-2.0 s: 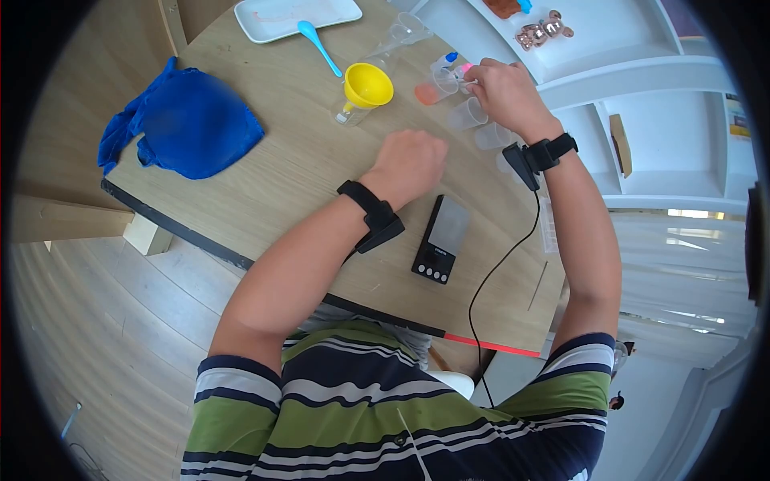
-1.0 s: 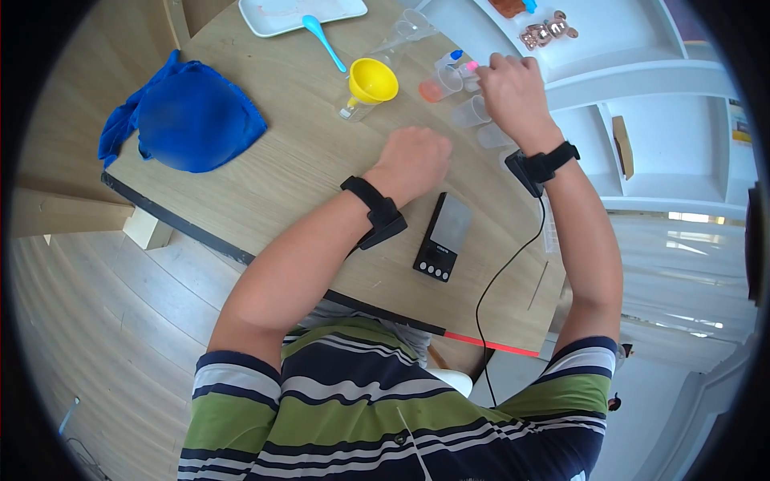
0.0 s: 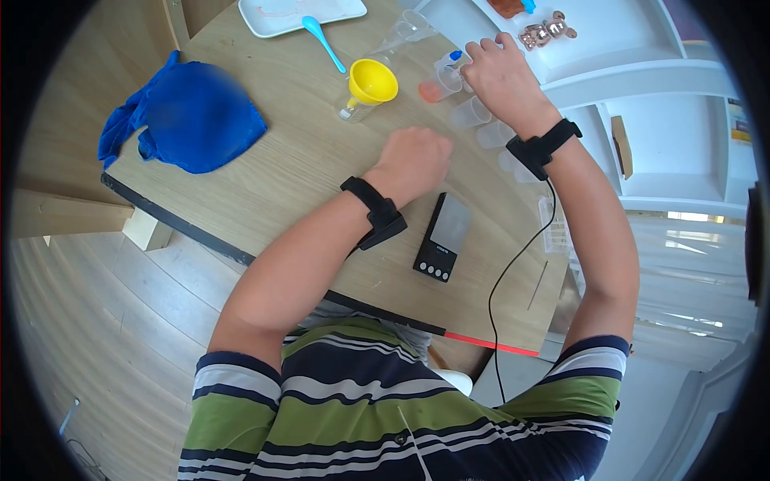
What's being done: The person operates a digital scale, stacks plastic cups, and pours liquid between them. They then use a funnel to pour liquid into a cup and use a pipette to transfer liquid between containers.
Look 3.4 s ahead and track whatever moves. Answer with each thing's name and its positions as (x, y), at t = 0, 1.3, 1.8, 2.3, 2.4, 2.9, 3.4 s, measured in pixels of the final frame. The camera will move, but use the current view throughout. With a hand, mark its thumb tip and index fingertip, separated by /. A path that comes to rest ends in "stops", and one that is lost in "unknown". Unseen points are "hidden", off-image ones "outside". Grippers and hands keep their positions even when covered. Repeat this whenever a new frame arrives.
clear plastic pipette: (456, 71) (460, 72) (462, 75) (463, 77) (464, 78) (465, 77) (490, 66)
right hand: (479, 73)/(481, 77) (486, 75)/(477, 67) (482, 75)/(477, 74) (484, 77)/(481, 77) (485, 78)/(481, 79) (486, 80)/(482, 79) (509, 79)/(507, 69)

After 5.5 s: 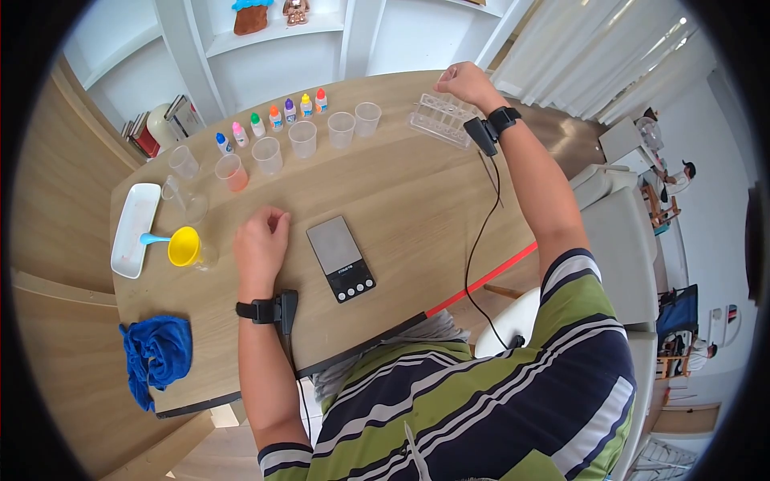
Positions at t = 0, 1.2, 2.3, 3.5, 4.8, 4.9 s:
yellow funnel: (184, 247) (184, 247) (185, 246) (164, 261) stops
small clear bottle: (206, 255) (206, 255) (197, 266) (185, 269) stops
right hand: (435, 89)/(442, 86) (374, 226)/(374, 230) (384, 202)/(382, 209) (382, 175)/(378, 183) (375, 184)/(371, 186) (375, 184)/(371, 187)

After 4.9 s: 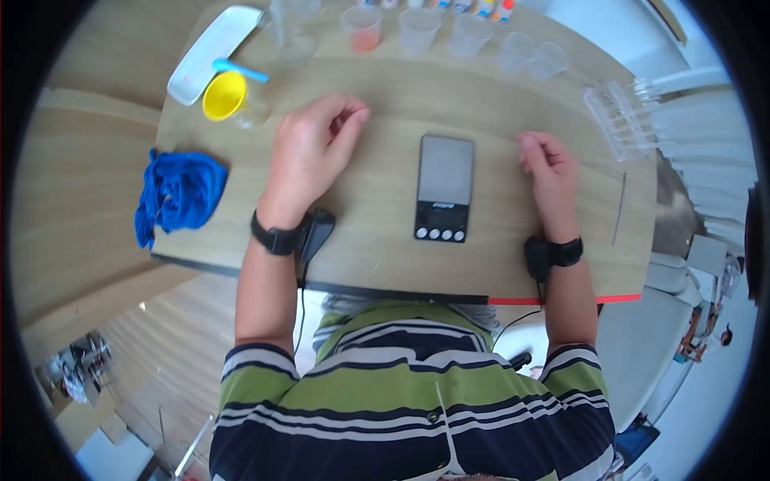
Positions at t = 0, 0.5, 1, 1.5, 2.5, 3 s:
left hand: (363, 114)/(358, 110) (376, 135)/(368, 135) (396, 193)/(380, 187) (419, 227)/(403, 216) (422, 226)/(398, 213) (429, 227)/(397, 218)
right hand: (528, 136)/(520, 135) (522, 138)/(516, 140) (479, 200)/(486, 185) (462, 232)/(470, 219) (452, 226)/(472, 218) (451, 228)/(472, 220)

